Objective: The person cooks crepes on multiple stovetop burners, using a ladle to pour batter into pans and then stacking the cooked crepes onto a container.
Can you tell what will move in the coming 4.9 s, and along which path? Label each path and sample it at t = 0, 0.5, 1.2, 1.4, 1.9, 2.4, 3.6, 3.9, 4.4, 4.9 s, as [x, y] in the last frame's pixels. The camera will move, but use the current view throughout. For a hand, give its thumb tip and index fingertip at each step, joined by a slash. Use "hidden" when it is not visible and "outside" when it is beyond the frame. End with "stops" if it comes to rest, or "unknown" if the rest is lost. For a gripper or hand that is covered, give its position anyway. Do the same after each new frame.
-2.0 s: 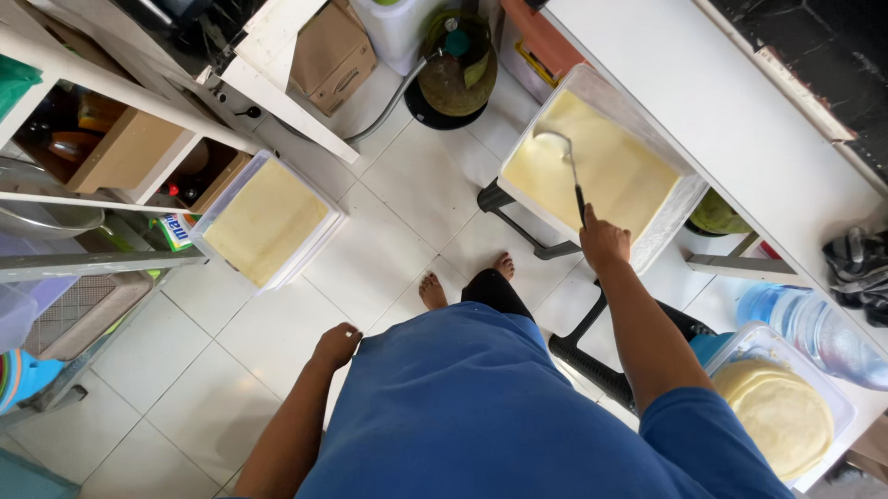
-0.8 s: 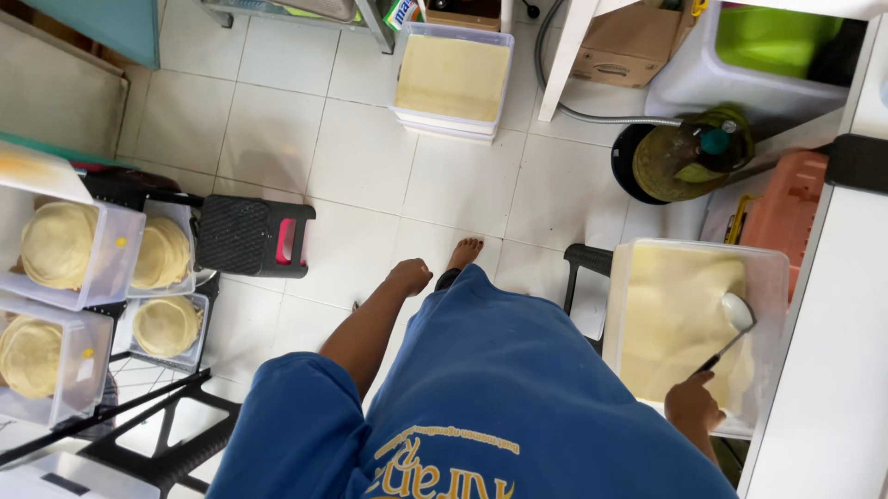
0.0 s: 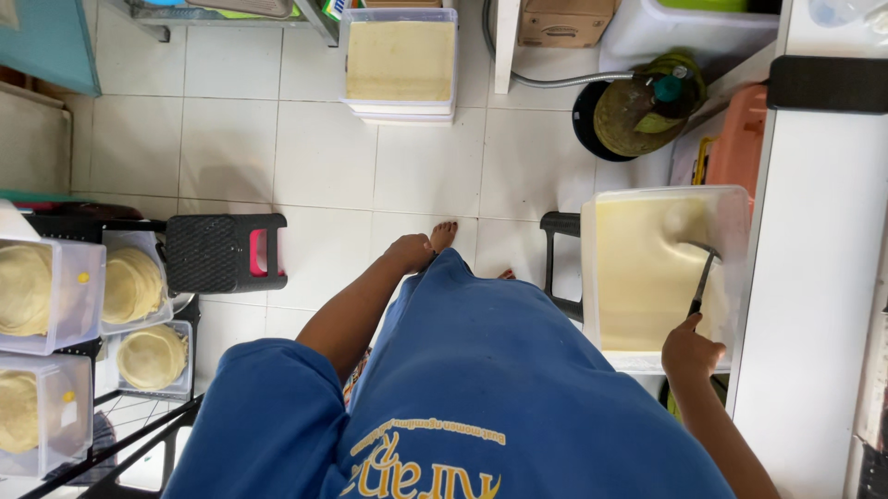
metal ladle with black handle: [706, 272] [677, 356] [605, 295] [601, 273] [679, 229] [711, 251] [673, 310] [644, 294] [691, 314] [688, 310]
left hand: [428, 247]/[429, 251] [449, 241]/[454, 223] [429, 250]/[425, 251] [416, 252]/[415, 254] [406, 257]/[403, 255] [422, 248]/[419, 247] [426, 257]/[422, 255] [433, 249]/[431, 248] stops
right hand: [685, 350]/[701, 321] [667, 413]/[676, 403] [600, 313]/[605, 300] [589, 294]/[589, 285] [651, 276]/[659, 258] [692, 315]/[705, 294] [649, 344]/[650, 341] [641, 338]/[642, 332] [657, 343]/[667, 336] [655, 333]/[665, 327]

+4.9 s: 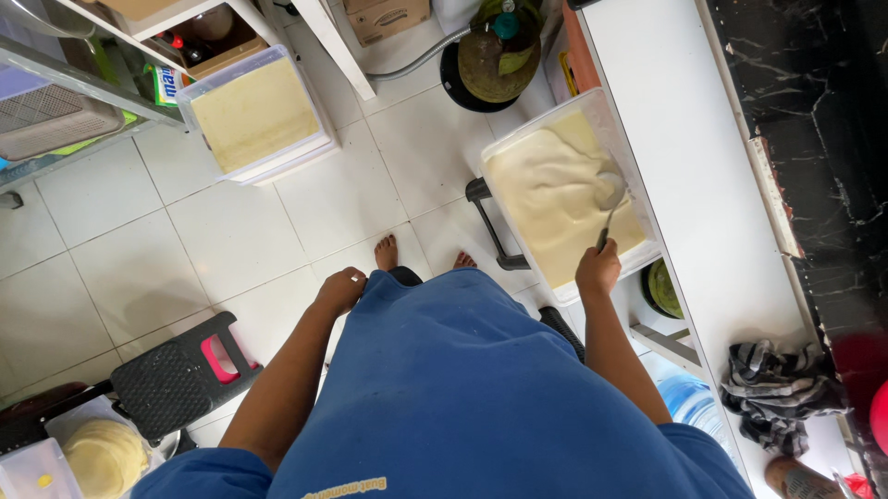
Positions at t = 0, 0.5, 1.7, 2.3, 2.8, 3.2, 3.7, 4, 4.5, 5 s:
metal ladle with black handle: [610, 215] [597, 223] [536, 206] [571, 186] [600, 221] [589, 224] [607, 229] [606, 229] [576, 223] [577, 166]
right hand: [594, 250]/[601, 240] [584, 255]/[592, 245] [574, 235]/[568, 232] [582, 232]/[577, 222] [580, 260]/[578, 256] [581, 264]/[575, 261] [588, 267]/[578, 269] [584, 261]/[577, 267] [579, 261]/[569, 262] [582, 235]/[591, 212]

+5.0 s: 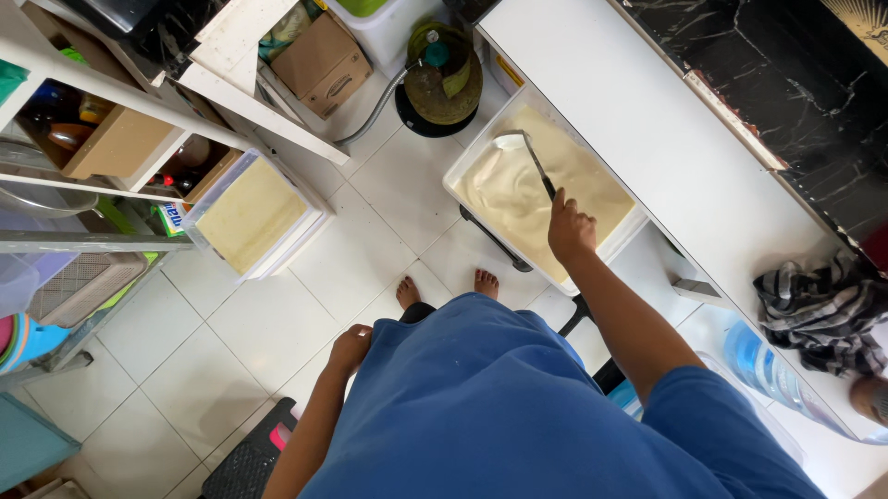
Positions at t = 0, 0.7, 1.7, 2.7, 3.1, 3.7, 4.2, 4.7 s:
metal ladle with black handle: [534, 159] [615, 182] [579, 279] stops
thin round crepe: hidden hidden hidden outside outside outside outside [709, 480]
left hand: [372, 333]/[372, 331] [374, 326]/[373, 325] [378, 313]/[382, 315] outside outside [650, 139]/[637, 173] [572, 427]/[571, 426] [571, 452]/[569, 446]
right hand: [562, 222]/[563, 197] [643, 243]/[642, 218] [586, 311]/[585, 315] [596, 301]/[602, 294] [569, 348]/[581, 343] [740, 134]/[732, 91] outside/[579, 479] outside

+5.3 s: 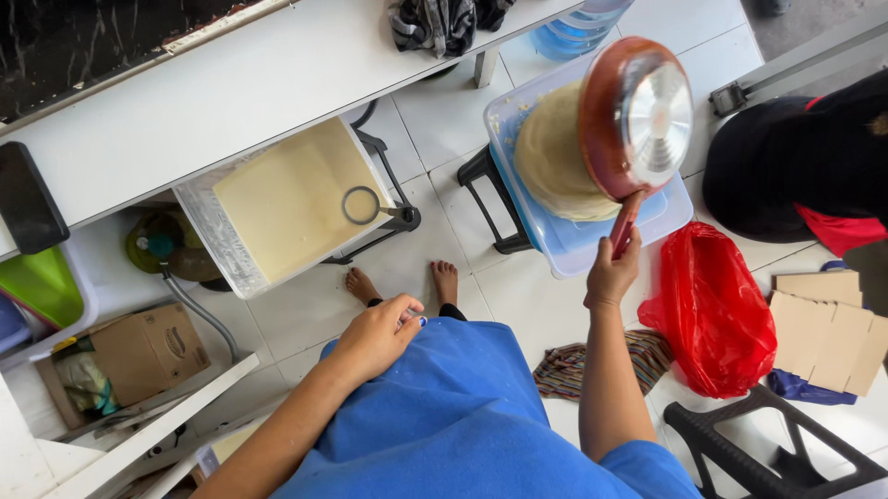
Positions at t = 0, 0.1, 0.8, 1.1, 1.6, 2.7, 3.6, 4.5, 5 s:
metal ladle with black handle: [384, 211] [384, 211] [390, 212] [332, 199] [349, 188] [228, 244] [174, 175] [215, 237] [333, 195]
grey speckled pan with pink handle: [635, 119] [711, 101] [99, 195] outside outside [139, 291] [21, 345] outside [111, 355]
left hand: [419, 324]/[421, 314] [426, 321]/[430, 311] [245, 353]/[243, 345] [181, 446]/[184, 441] [174, 459]/[178, 457] [284, 380]/[292, 376] [245, 414]/[257, 402] [189, 382]/[182, 371] [258, 381]/[261, 395]
right hand: [608, 239]/[632, 225] [642, 235]/[657, 219] [391, 216]/[414, 187] [322, 221]/[319, 213] [349, 218]/[343, 206] [233, 313]/[213, 314] [208, 275]/[182, 286] [253, 330]/[229, 339] [340, 228]/[328, 225]

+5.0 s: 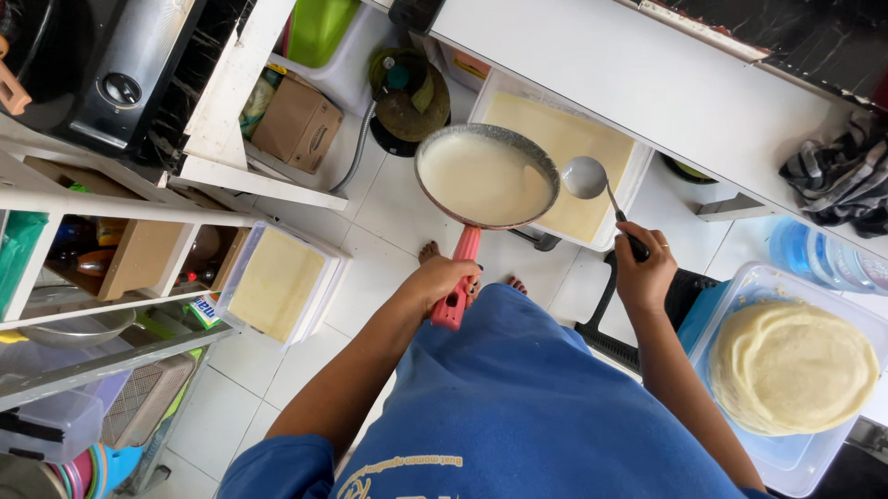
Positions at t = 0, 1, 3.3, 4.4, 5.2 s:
metal ladle with black handle: [612, 201] [583, 229] hidden [628, 236] [628, 236]
grey speckled pan with pink handle: [487, 177] outside outside hidden hidden
left hand: [481, 274]/[474, 285] [480, 206]/[476, 190] outside [588, 141]/[570, 185] [650, 335]/[639, 329]
right hand: [625, 239]/[621, 228] [616, 263]/[607, 250] [529, 100]/[536, 90] [581, 114]/[572, 92] [760, 493]/[767, 481]

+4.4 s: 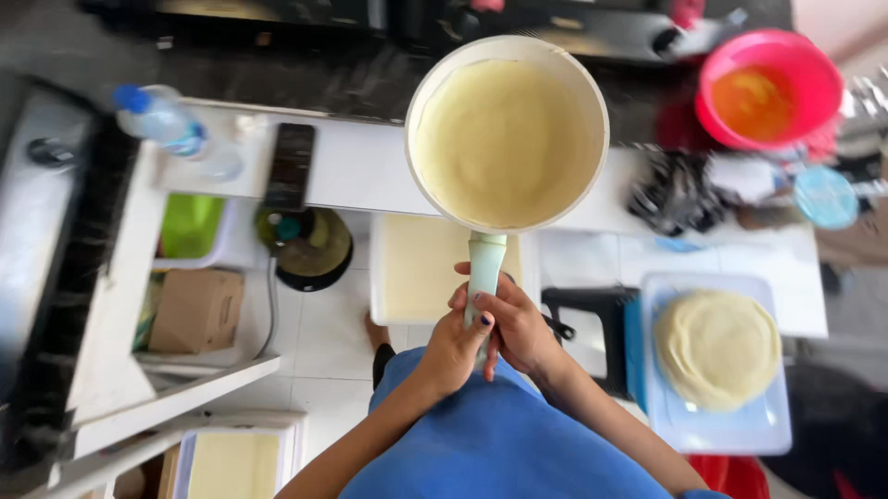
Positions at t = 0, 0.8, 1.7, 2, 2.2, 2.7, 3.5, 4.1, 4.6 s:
metal ladle with black handle: [555, 324] [555, 324] [555, 324] [555, 324] [526, 309] [476, 251] [489, 305] [489, 323] [527, 292]
white pan with mint handle: [506, 134] outside outside [693, 243] [408, 220] [272, 287] [347, 303] [450, 314] [446, 353]
thin round crepe: [505, 141] [854, 405] [728, 359] stops
left hand: [495, 306]/[496, 339] [616, 416]/[605, 411] [754, 430]/[712, 428] [574, 365]/[547, 368] [444, 353]/[430, 364] [335, 418]/[338, 433] [370, 398]/[369, 411] [462, 388]/[461, 402] [454, 391]/[461, 408]
right hand: [480, 292]/[463, 267] [764, 492]/[762, 475] [756, 414]/[750, 363] [593, 326]/[618, 296] [539, 324]/[550, 307] [484, 273]/[481, 267] [537, 312]/[531, 301] [547, 373]/[533, 367] [570, 348]/[557, 347]

